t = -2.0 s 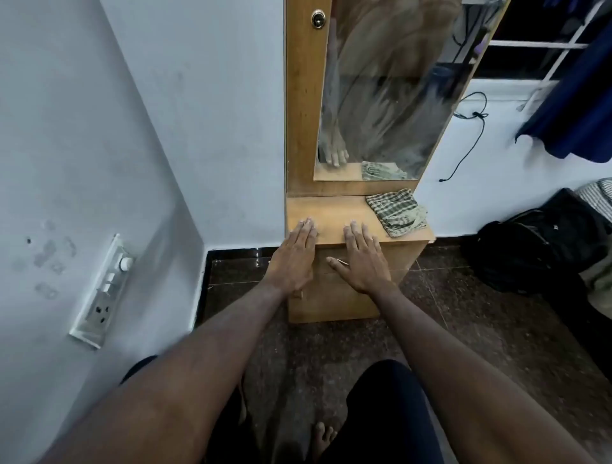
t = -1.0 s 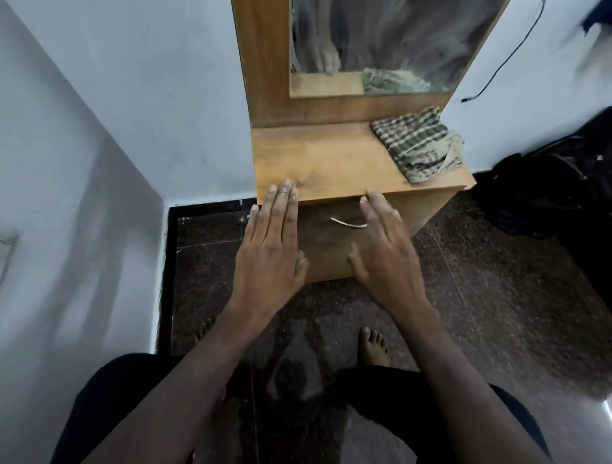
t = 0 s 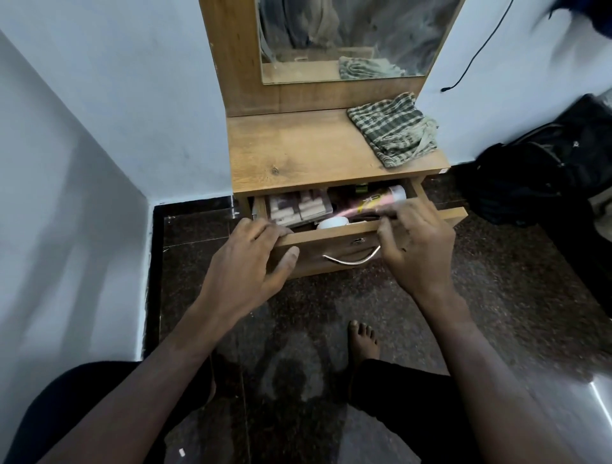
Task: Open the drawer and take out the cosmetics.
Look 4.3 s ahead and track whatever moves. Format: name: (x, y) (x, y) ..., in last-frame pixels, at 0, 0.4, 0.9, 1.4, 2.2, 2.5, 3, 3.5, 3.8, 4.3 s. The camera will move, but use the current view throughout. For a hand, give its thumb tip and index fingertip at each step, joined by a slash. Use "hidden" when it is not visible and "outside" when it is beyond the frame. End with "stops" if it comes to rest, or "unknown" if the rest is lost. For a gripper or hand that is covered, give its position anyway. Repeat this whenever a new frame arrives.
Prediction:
wooden drawer: (344, 222) (350, 238) (357, 273) stops
clear plastic box of lipsticks: (299, 208) (299, 208) (317, 262) (327, 278) (321, 190) (281, 114) (254, 95) (256, 98) stops
red perfume bottle: hidden hidden (298, 224) (298, 224) (298, 224) (298, 224) (298, 224) (298, 224) (298, 224) (315, 231)
left hand: (292, 247)/(285, 232) (298, 233)/(297, 263) (321, 280)/(311, 230) (327, 307)/(312, 235) (288, 199)/(287, 188) (254, 131)/(247, 121) (230, 112)/(224, 102) (226, 109)/(211, 106) (293, 178)/(286, 160) (305, 245)/(306, 199)
right hand: (390, 219)/(387, 213) (364, 201)/(360, 201) (358, 243)/(358, 240) (357, 260)/(361, 263) (357, 202)/(359, 187) (360, 188)/(368, 170) (376, 197)/(377, 187) (378, 199)/(379, 190) (386, 206)/(392, 195) (356, 243)/(373, 213)

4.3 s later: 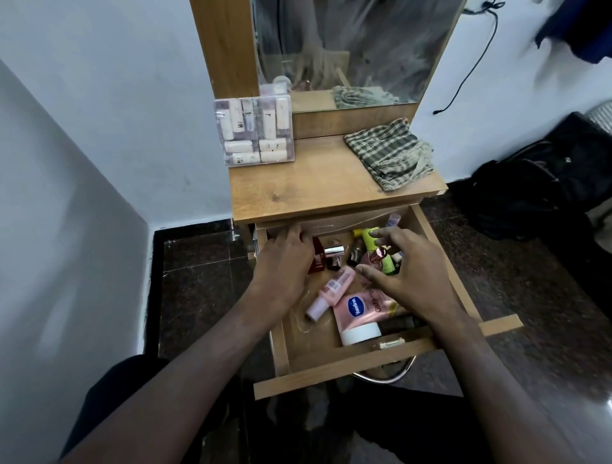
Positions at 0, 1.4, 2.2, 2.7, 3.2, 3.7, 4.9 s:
red perfume bottle: (317, 255) (330, 159) (304, 129) stops
pink Vaseline tube: (371, 307) (371, 307) (371, 307) (369, 305) (373, 293) (389, 149) (330, 94)
pink bottle with pale cap: (331, 293) (331, 293) (336, 286) (334, 279) stops
left hand: (307, 269)/(307, 223) (330, 203)/(295, 163) (343, 299)/(321, 267) (330, 285)/(321, 263) (331, 281)/(326, 263) (335, 281)/(329, 259) (333, 282)/(332, 254)
right hand: (358, 267)/(374, 237) (318, 163)/(337, 148) (309, 152)/(327, 132) (386, 303)/(377, 283) (385, 305)/(371, 285) (381, 174)/(388, 162) (325, 153)/(341, 136)

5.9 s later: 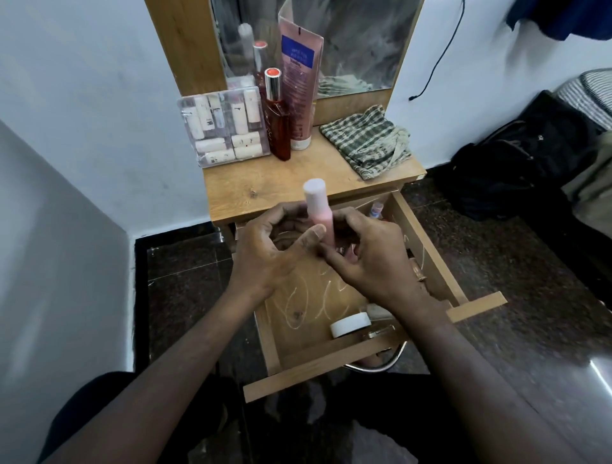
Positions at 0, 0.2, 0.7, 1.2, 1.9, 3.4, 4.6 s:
pink bottle with pale cap: (319, 212) (318, 207) (308, 208) (301, 207) (270, 189) (207, 142) (206, 143)
lime green roll-on bottle: (356, 233) (356, 233) (356, 233) (356, 233) (355, 243) (228, 147) (234, 149)
pink glass perfume bottle: (354, 256) (354, 256) (357, 257) (333, 262) (333, 262) hidden (327, 260)
left hand: (320, 230)/(310, 208) (321, 228)/(310, 209) (317, 223)/(300, 204) (307, 222)/(289, 202) (277, 204)/(256, 187) (214, 167)/(195, 155) (334, 263)/(323, 238)
right hand: (320, 245)/(327, 219) (331, 242)/(337, 210) (358, 272)/(355, 243) (331, 275)/(333, 251) (355, 247)/(373, 231) (242, 172)/(255, 147) (380, 217)/(384, 206)

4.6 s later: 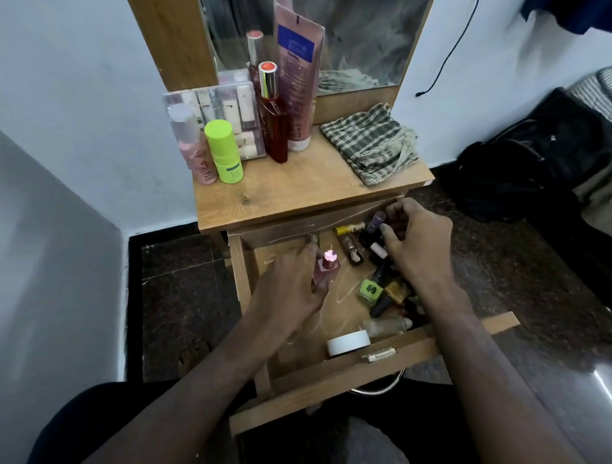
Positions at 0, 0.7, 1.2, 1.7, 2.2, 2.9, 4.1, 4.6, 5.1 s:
clear glass perfume bottle: (385, 327) (385, 327) (374, 324) (354, 304) (334, 277) (331, 269) (307, 196) (250, 156) (252, 153)
pink glass perfume bottle: (325, 270) (323, 264) (323, 267) (325, 270) (325, 270) (325, 270) (325, 270) (312, 269) (320, 267)
left hand: (332, 275)/(321, 247) (331, 275)/(322, 242) (329, 281)/(322, 251) (325, 274)/(317, 259) (344, 290)/(333, 264) (343, 279)/(333, 269) (333, 248)/(306, 216) (327, 274)/(309, 252) (333, 270)/(314, 250)
right hand: (383, 226)/(388, 214) (370, 278)/(365, 246) (387, 321)/(385, 299) (355, 300)/(374, 308) (387, 289)/(406, 291) (370, 274)/(364, 273) (305, 190)/(315, 185) (239, 156)/(258, 145) (348, 201)/(347, 207)

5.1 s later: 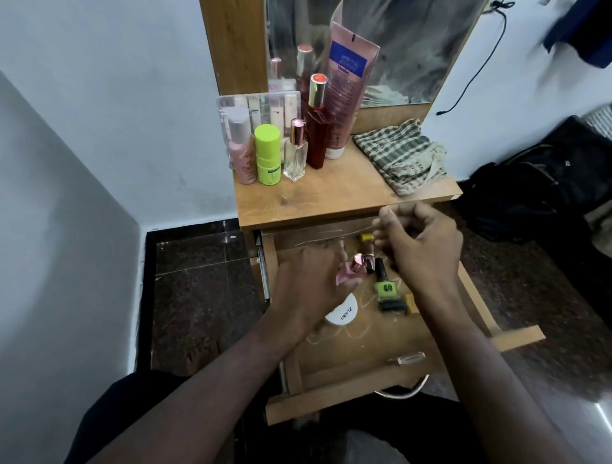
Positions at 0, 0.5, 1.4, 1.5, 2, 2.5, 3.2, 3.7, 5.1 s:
pink glass perfume bottle: (350, 271) (352, 233) (324, 161) stops
round white jar: (342, 309) (342, 309) (339, 305) (345, 291) (371, 218) (352, 174) stops
brown glitter nail polish: hidden hidden (341, 254) (341, 254) (341, 254) (339, 254) (339, 267) (336, 240) (245, 177)
glitter nail polish with dark cap: (370, 260) (370, 260) (370, 260) (370, 260) (370, 260) (370, 260) (363, 263) (372, 243) (267, 175)
left hand: (362, 274)/(343, 254) (350, 244)/(342, 222) (345, 320)/(337, 277) (354, 309)/(345, 266) (351, 276)/(342, 219) (344, 271)/(348, 238) (347, 270)/(347, 247) (349, 252)/(341, 242) (257, 196)/(237, 174)
right hand: (386, 209)/(383, 214) (356, 253)/(358, 238) (357, 200)/(361, 200) (362, 233)/(365, 229) (372, 238)/(381, 209) (372, 181)/(381, 171) (352, 274)/(349, 255) (370, 245)/(365, 239) (262, 191)/(277, 191)

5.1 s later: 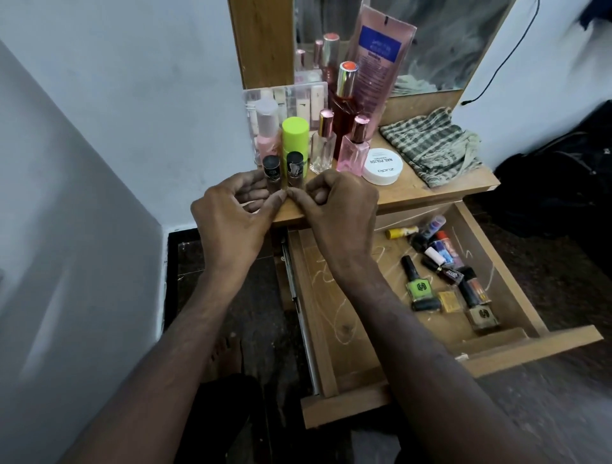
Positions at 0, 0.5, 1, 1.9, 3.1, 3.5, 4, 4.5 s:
dark nail polish with white cap: (429, 252) (428, 256) (427, 259) (395, 218) (275, 182) stops
dark nail polish with black cap: (445, 272) (444, 269) (444, 266) (440, 229) (293, 176) stops
green nail polish with black cap: (416, 283) (416, 283) (416, 283) (416, 283) (416, 283) (416, 283) (415, 285) (397, 245)
left hand: (286, 191)/(264, 170) (367, 245)/(360, 241) (412, 256)/(428, 241) (392, 234)/(390, 218) (282, 201)/(253, 179) (352, 237)/(342, 232) (399, 288)/(412, 265) (406, 250)/(404, 240)
right hand: (290, 187)/(305, 186) (425, 249)/(423, 235) (429, 273)/(430, 253) (439, 229)/(433, 220) (304, 199)/(314, 191) (433, 245)/(405, 222) (467, 238)/(454, 226) (448, 307)/(434, 290)

